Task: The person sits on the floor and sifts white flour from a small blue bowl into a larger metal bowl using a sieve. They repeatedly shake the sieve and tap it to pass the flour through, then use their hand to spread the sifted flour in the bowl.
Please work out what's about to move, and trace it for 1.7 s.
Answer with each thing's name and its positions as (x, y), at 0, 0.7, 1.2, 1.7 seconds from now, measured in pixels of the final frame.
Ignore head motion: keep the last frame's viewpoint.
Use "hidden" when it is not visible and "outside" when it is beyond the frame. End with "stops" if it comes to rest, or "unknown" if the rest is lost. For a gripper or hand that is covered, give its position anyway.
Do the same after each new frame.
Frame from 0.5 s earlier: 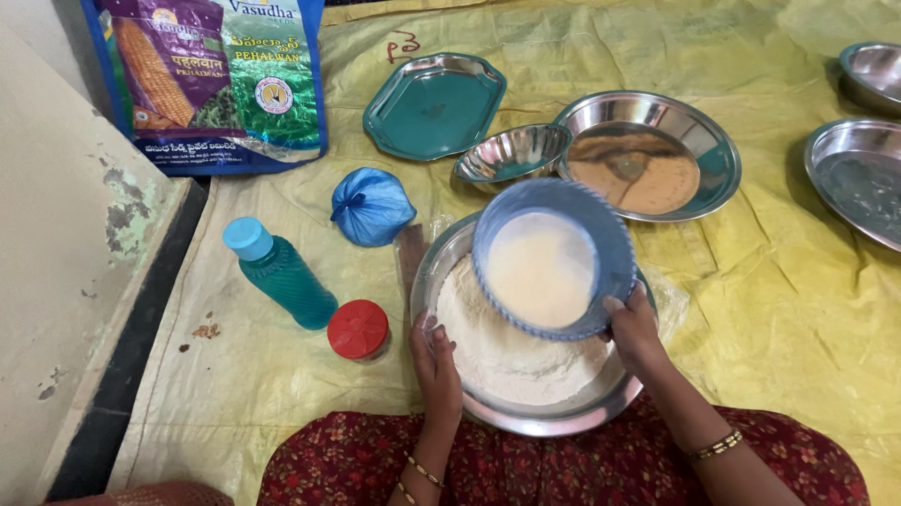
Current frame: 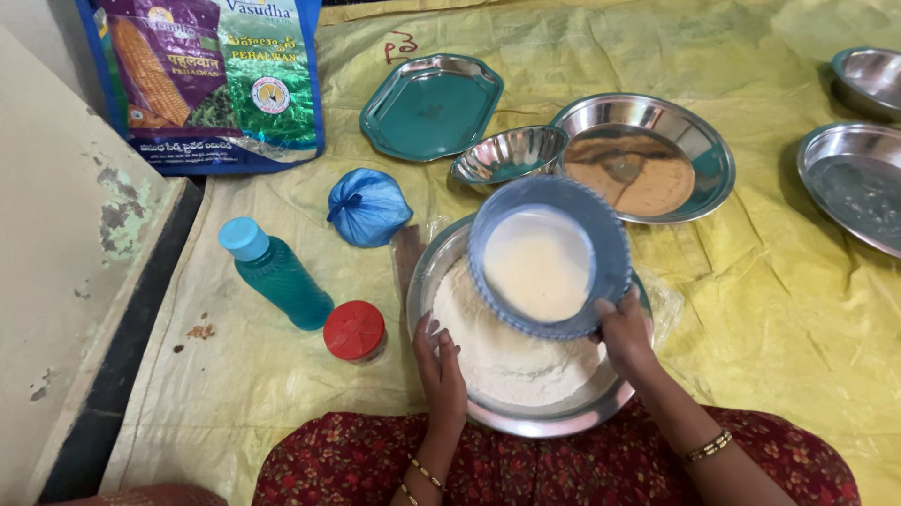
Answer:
round blue plastic sieve: (549, 259) (542, 277) (529, 291) (536, 286)

